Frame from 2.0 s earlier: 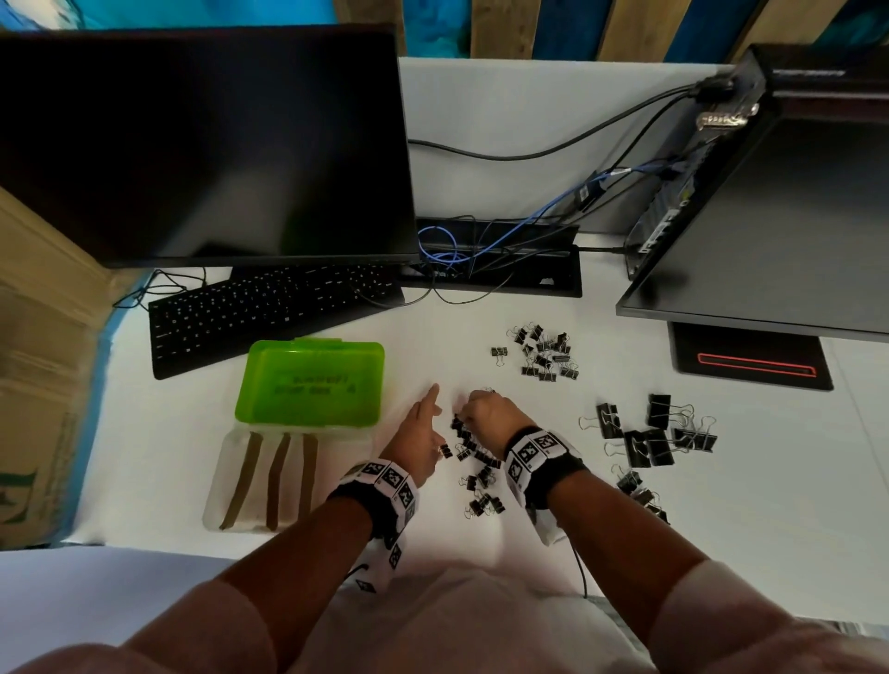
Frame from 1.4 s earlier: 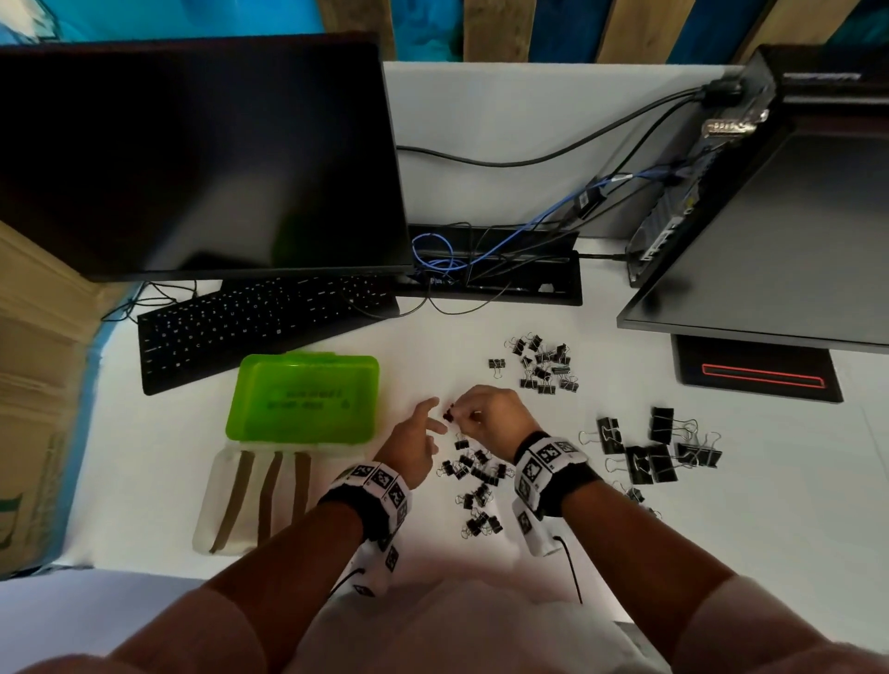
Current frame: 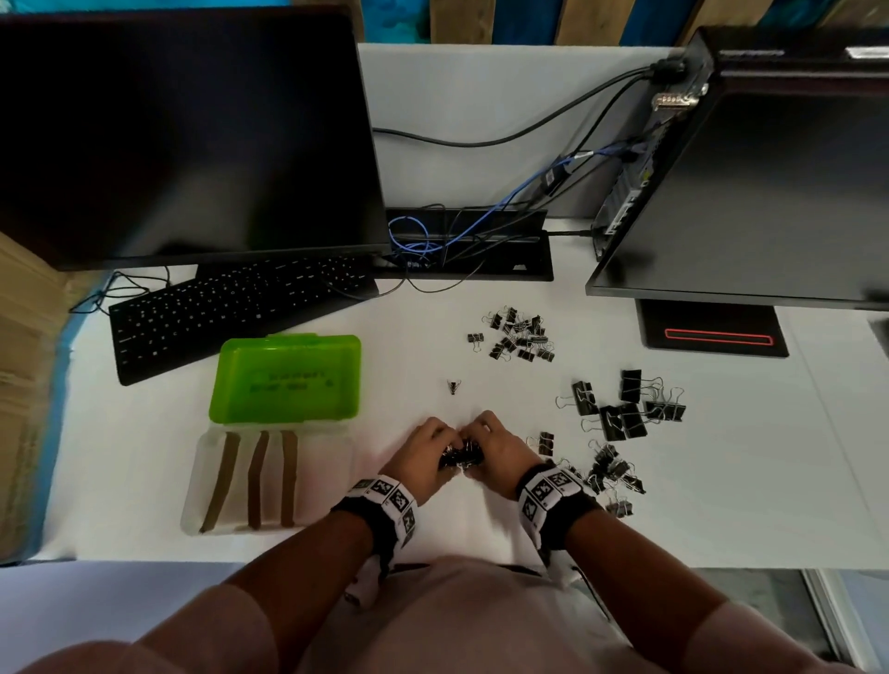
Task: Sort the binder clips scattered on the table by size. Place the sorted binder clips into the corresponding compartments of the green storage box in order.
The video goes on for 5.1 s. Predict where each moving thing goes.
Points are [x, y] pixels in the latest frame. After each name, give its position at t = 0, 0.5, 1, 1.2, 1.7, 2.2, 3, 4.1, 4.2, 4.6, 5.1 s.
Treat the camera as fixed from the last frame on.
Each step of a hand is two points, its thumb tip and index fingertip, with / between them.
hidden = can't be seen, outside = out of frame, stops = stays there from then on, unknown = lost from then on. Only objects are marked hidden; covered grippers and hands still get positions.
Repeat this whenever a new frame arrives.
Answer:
bunch of small black binder clips: [463, 454] [461, 440] [451, 434] [450, 427] [340, 411] [193, 446] [202, 455] [207, 478] stops
left hand: [456, 470]/[460, 448] [435, 451]/[442, 435] [438, 446]/[435, 435] [440, 442]/[437, 432] [342, 427]/[336, 419] [197, 470]/[194, 463] [203, 465]/[176, 448] [229, 446]/[241, 417] [274, 430]/[289, 401] [439, 481]/[433, 420] [446, 475]/[445, 416]
right hand: [468, 470]/[462, 439] [482, 448]/[477, 437] [465, 446]/[460, 435] [468, 434]/[456, 430] [348, 413]/[341, 398] [186, 446]/[181, 432] [216, 453]/[190, 454] [259, 434]/[236, 444] [308, 418]/[289, 421] [485, 427]/[450, 386] [450, 475]/[446, 424]

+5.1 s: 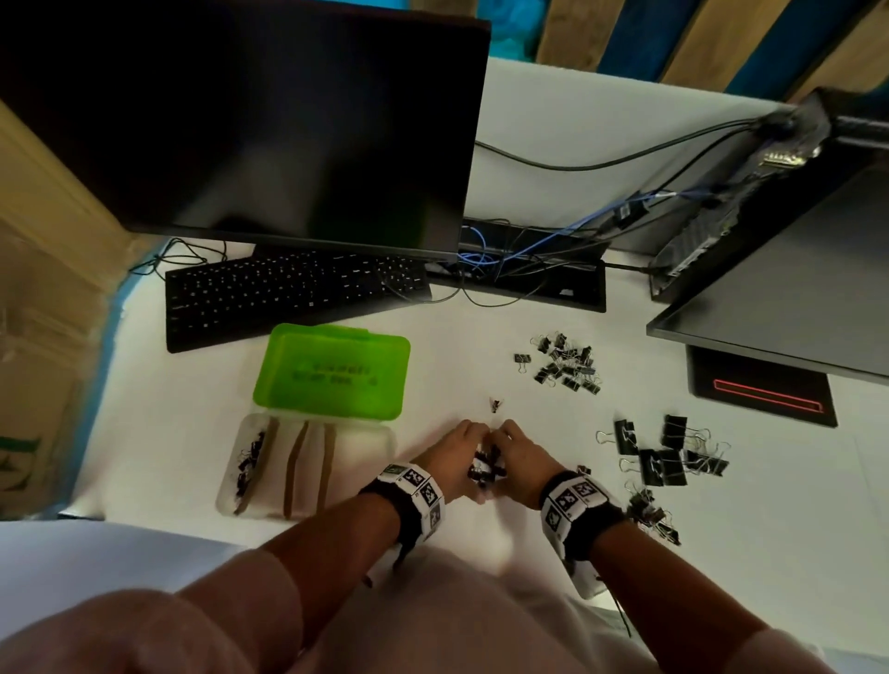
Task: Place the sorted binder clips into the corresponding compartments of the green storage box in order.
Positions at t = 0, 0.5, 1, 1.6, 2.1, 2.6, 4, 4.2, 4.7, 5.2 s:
few small black binder clips: [485, 467] [481, 453] [521, 423] [488, 407] [267, 428] [202, 472] hidden hidden hidden hidden
left hand: [481, 495]/[486, 434] [468, 458]/[468, 448] [491, 420]/[499, 417] [475, 415]/[473, 408] [289, 432]/[283, 429] [234, 466]/[234, 459] [192, 470]/[211, 432] [216, 464]/[225, 454] [221, 461]/[223, 453] [227, 487]/[229, 482]
right hand: [485, 495]/[485, 442] [497, 457]/[494, 453] [537, 427]/[527, 427] [505, 411]/[502, 409] [320, 399]/[315, 397] [254, 425]/[250, 430] [283, 410]/[261, 418] [282, 427]/[259, 432] [249, 426]/[237, 434] [247, 430]/[237, 434]

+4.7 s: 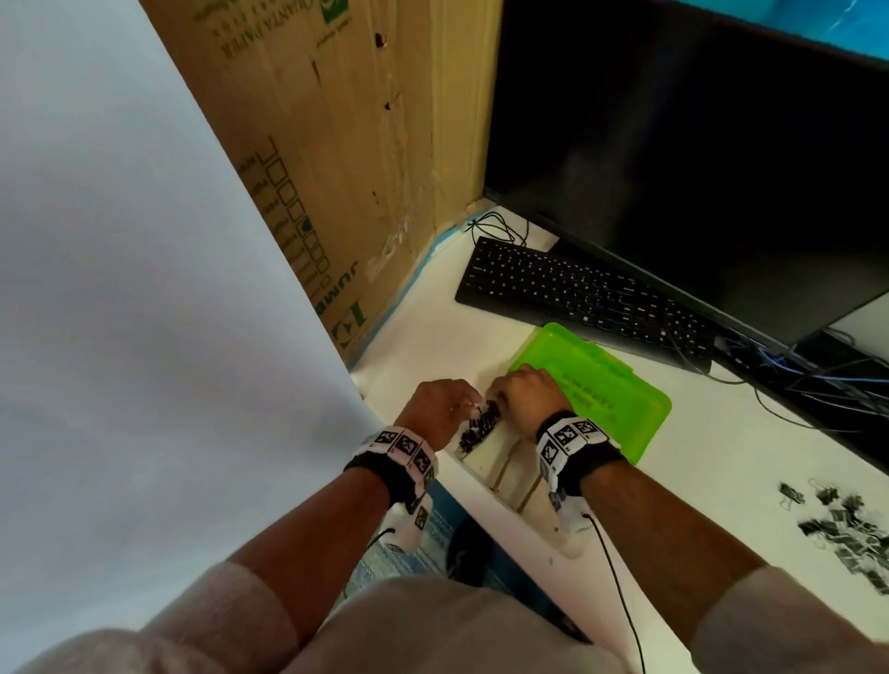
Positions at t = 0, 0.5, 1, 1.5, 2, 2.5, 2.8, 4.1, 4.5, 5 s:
bunch of medium black binder clips: [846, 531] [846, 531] [846, 531] [846, 531] [846, 531] [814, 532] [779, 534] [514, 432] [500, 439] [502, 439]
left hand: [471, 410]/[477, 405] [470, 435]/[474, 432] [504, 412]/[514, 409] [702, 484]/[711, 484] [776, 514]/[802, 471] [802, 547]/[842, 515] [768, 533]/[771, 514] [499, 459]/[503, 457] [492, 469]/[496, 471] [492, 469]/[499, 463]
right hand: [505, 395]/[488, 395] [503, 398]/[489, 395] [555, 414]/[536, 406] [765, 513]/[738, 497] [867, 559]/outside [832, 555]/[831, 523] [808, 560]/[807, 542] [532, 432]/[526, 424] [517, 438]/[503, 432] [522, 438]/[499, 426]

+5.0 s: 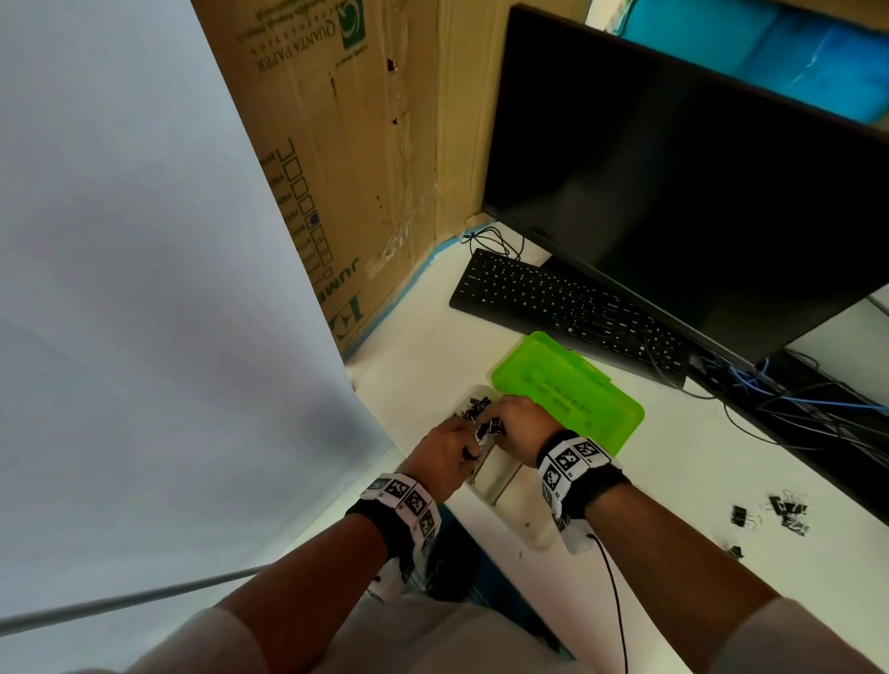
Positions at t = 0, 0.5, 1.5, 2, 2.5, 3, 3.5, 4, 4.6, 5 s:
few medium black binder clips: [786, 513] [786, 513] [786, 513] [786, 513] [779, 508] [750, 549] [704, 532] [552, 425] [476, 436] hidden
medium black binder clip: [735, 552] [735, 552] [735, 552] [735, 552] [749, 554] [725, 533] [685, 513] [523, 429] hidden hidden
left hand: [469, 461]/[476, 456] [472, 458]/[474, 439] [555, 433]/[576, 427] [702, 544]/[725, 496] [740, 539]/[749, 540] [701, 521]/[708, 529] [667, 510]/[671, 512] [508, 429]/[515, 436] [462, 464]/[467, 457] [497, 437]/[509, 419]
right hand: [500, 433]/[479, 422] [502, 435]/[477, 423] [605, 454]/[587, 443] [816, 559]/[810, 507] [797, 547]/[770, 496] [760, 548]/[755, 543] [718, 531]/[694, 526] [559, 433]/[544, 427] [498, 445]/[479, 455] [541, 450]/[518, 453]

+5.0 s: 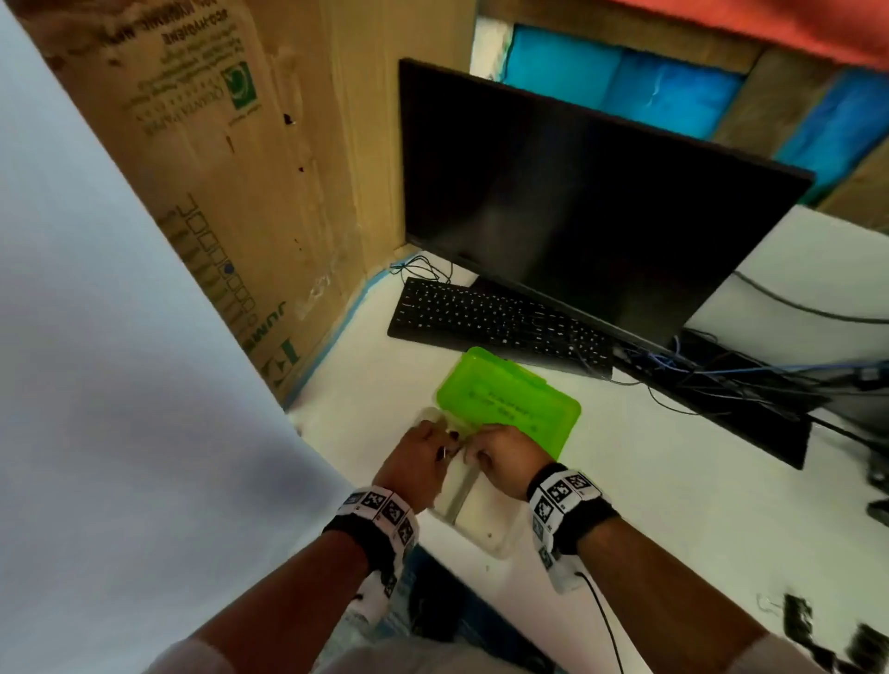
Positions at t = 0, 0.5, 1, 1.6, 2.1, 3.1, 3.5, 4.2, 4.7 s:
bunch of large black binder clips: outside outside outside outside [685, 612] [559, 463] [467, 450] [457, 482] hidden
left hand: [445, 455]/[455, 434] [633, 518]/[648, 516] outside/[764, 618] outside [662, 603]/[663, 594] [534, 480]/[540, 487] [445, 495]/[457, 505] [456, 510]/[461, 499] [505, 488]/[516, 489]
right hand: [488, 459]/[467, 466] [690, 540]/[660, 534] outside outside/[788, 671] [706, 641]/[713, 616] [564, 476]/[571, 460] [470, 462]/[469, 444] [483, 467]/[454, 469] [538, 476]/[521, 476]

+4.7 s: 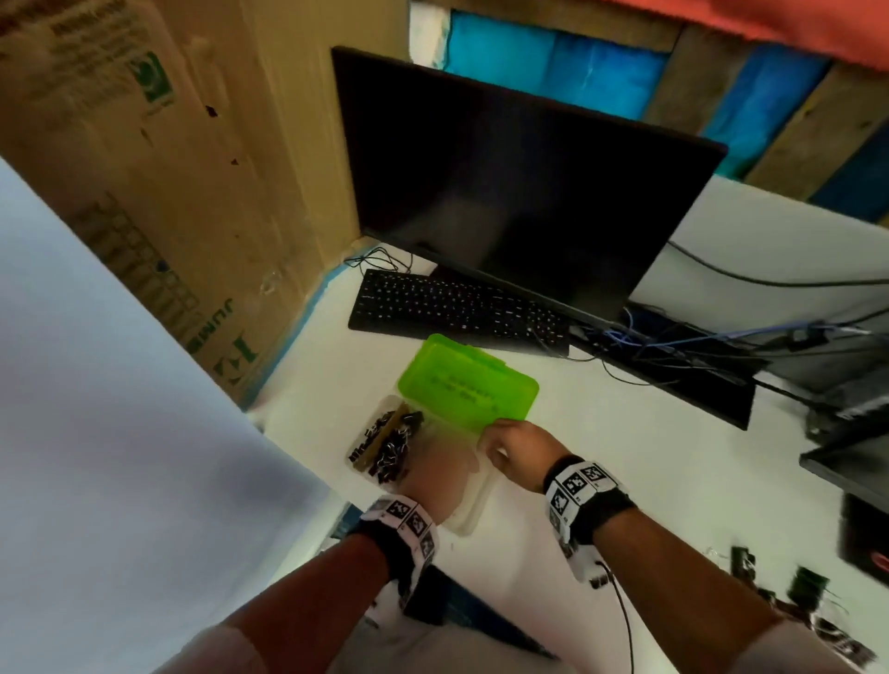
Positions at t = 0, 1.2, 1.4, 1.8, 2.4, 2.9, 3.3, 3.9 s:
bunch of large black binder clips: hidden [430, 448] [427, 453] [420, 464] stops
large black binder clip: hidden hidden hidden [575, 533] [586, 532] [599, 535] [591, 509] [451, 473]
large black binder clip: hidden hidden hidden [611, 510] [611, 510] [688, 556] [651, 532] [455, 423]
left hand: [464, 467]/[475, 468] [432, 444]/[432, 436] [464, 440]/[459, 437] [573, 569]/[596, 494] [583, 549]/[593, 526] [592, 522]/[602, 530] [573, 503]/[592, 509] [443, 467]/[451, 466]
right hand: [494, 453]/[479, 454] [463, 451]/[452, 446] [490, 454]/[477, 450] [646, 522]/[636, 504] [622, 579]/[613, 573] [685, 570]/[695, 528] [663, 545]/[655, 535] [470, 426]/[458, 430]

